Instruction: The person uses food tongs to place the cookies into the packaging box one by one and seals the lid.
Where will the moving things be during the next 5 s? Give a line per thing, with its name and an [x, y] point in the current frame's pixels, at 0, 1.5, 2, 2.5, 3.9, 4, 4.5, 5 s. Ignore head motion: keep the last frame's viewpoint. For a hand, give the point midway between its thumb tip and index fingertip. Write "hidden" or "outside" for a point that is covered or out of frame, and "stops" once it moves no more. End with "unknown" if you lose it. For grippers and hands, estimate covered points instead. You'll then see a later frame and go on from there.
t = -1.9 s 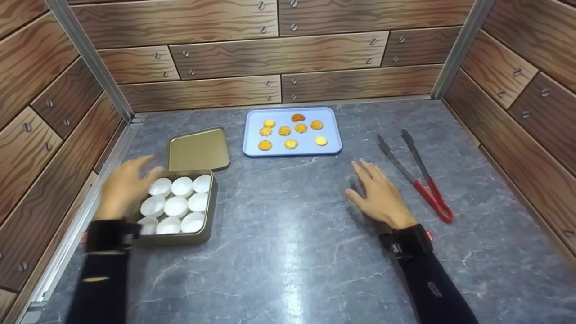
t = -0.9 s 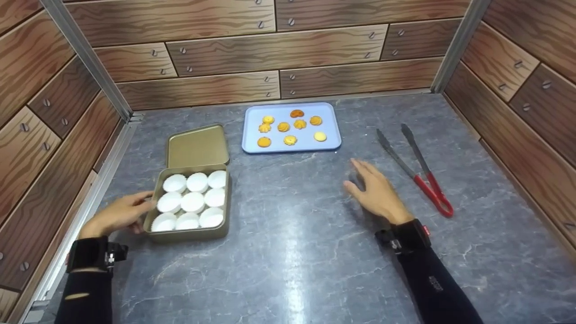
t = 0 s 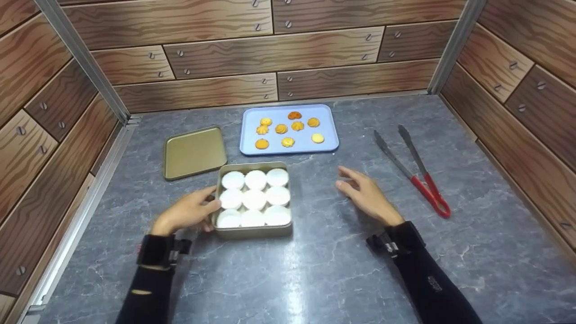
square metal tin with white paper cups: [254, 200] [303, 194] stops
metal tongs with red handles: [417, 171] [417, 171] [416, 171] [422, 160] [353, 144] stops
left hand: [231, 198] [277, 190] stops
right hand: [346, 178] [350, 176] [420, 176] [429, 170] [357, 152] stops

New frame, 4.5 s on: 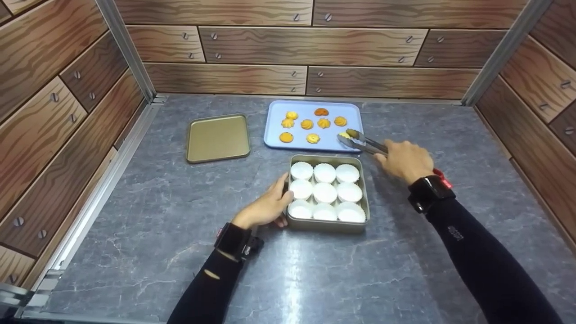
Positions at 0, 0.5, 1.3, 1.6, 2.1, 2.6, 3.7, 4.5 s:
metal tongs with red handles: [383, 150] [387, 149] [362, 179] [359, 177] [357, 173] [359, 172] [374, 137] [370, 134]
pale yellow round cookie: [346, 137] [339, 129] [302, 165] [300, 166] [300, 168] [301, 173] stops
right hand: [386, 157] [386, 156] [360, 183] [357, 183] [358, 182] [357, 180] [378, 143] [374, 143]

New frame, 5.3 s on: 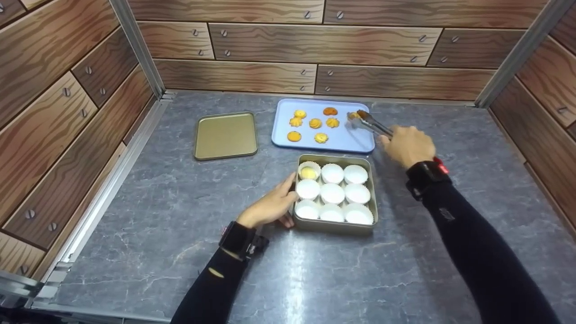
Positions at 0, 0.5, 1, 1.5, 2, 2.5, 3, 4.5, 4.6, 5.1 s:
metal tongs with red handles: [390, 134] [408, 158] [397, 183] [394, 183] [392, 183] [392, 183] [406, 146] [367, 133] stops
orange swirl cookie: [354, 116] [347, 133] [334, 166] [331, 168] [331, 170] [331, 176] stops
right hand: [391, 142] [401, 163] [395, 189] [391, 189] [389, 189] [389, 189] [396, 150] [370, 140] stops

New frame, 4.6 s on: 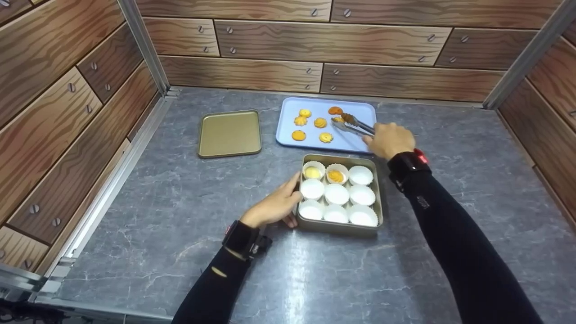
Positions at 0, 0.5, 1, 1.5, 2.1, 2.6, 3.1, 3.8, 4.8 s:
metal tongs with red handles: [373, 133] [372, 135] [380, 134] [379, 138] [376, 137] [381, 137] [415, 145] [431, 181] [411, 172]
orange flower-shaped cookie: [338, 120] [339, 120] [337, 127] [337, 127] [338, 126] [342, 123] [354, 124] [359, 170] [359, 174]
right hand: [376, 141] [377, 144] [383, 141] [381, 145] [378, 143] [383, 143] [407, 150] [428, 188] [413, 184]

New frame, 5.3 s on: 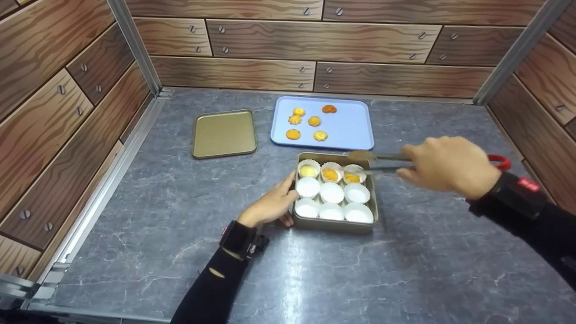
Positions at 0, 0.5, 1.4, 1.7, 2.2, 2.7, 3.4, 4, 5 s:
metal tongs with red handles: [417, 165] [377, 143] [362, 145] [361, 145] [372, 144] [384, 174] [374, 190] [372, 190] [363, 131]
yellow scalloped cookie: [320, 136] [320, 136] [321, 134] [321, 134] [325, 128] [316, 158] [307, 183] [306, 190] [306, 190]
right hand: [408, 174] [376, 149] [364, 152] [364, 152] [372, 149] [379, 181] [369, 196] [369, 198] [364, 140]

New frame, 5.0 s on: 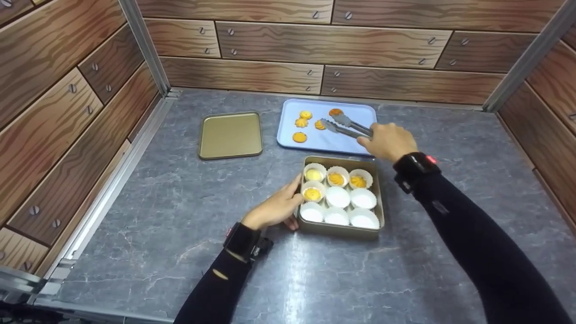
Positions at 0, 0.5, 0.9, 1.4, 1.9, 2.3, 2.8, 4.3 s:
metal tongs with red handles: [370, 136] [358, 132] [358, 133] [358, 134] [372, 136] [404, 165] [416, 205] [417, 184]
orange ridged round cookie: [320, 125] [320, 125] [323, 123] [323, 122] [329, 119] [334, 144] [339, 189] [335, 199]
right hand: [371, 145] [363, 139] [362, 141] [362, 142] [373, 143] [395, 170] [406, 208] [404, 190]

